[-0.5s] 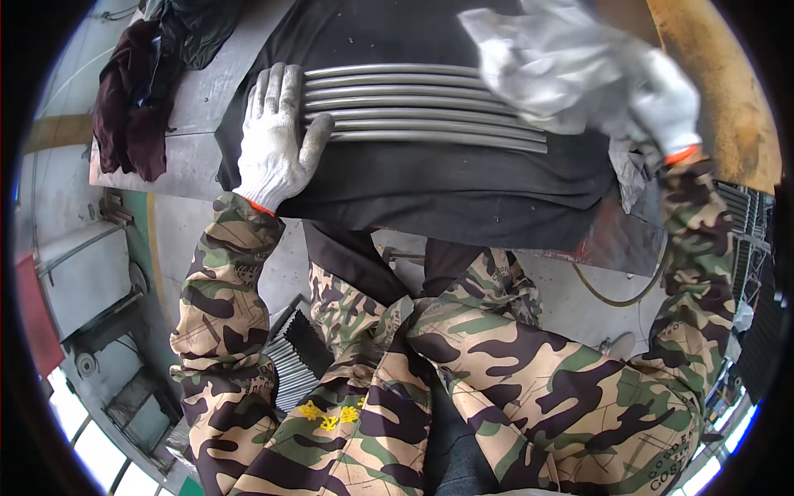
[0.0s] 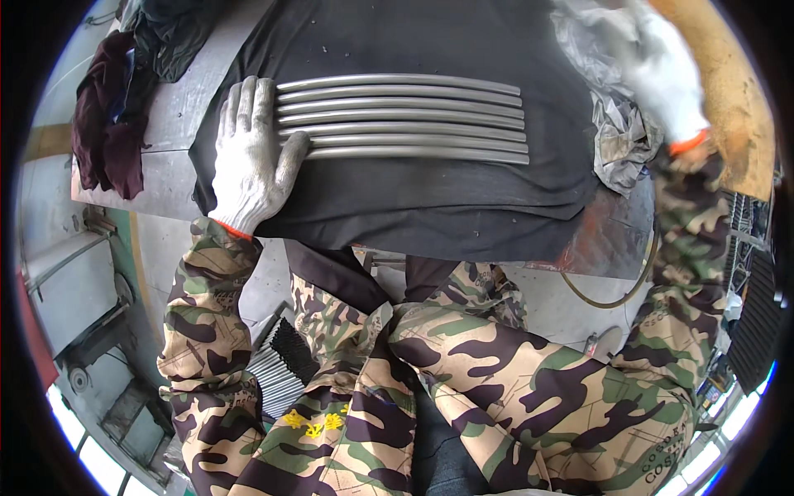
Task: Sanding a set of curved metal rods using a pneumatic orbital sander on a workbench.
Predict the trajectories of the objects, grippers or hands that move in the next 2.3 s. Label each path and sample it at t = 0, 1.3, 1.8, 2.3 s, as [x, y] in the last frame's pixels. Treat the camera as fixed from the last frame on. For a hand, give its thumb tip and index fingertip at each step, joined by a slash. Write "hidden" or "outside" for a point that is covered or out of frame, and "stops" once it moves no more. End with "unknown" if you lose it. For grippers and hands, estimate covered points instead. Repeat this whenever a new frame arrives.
bunch of curved silver metal rods: [395, 118] [400, 113] [371, 115] [376, 130]
crumpled light grey rag: [602, 62] [607, 78] stops
left hand: [295, 131]/[270, 77] [295, 145]/[292, 68] [280, 151]/[270, 98] [312, 150]/[297, 121]
right hand: [607, 30]/[621, 2] [490, 147]/[481, 91] [449, 143]/[445, 119] [489, 152]/[486, 142]

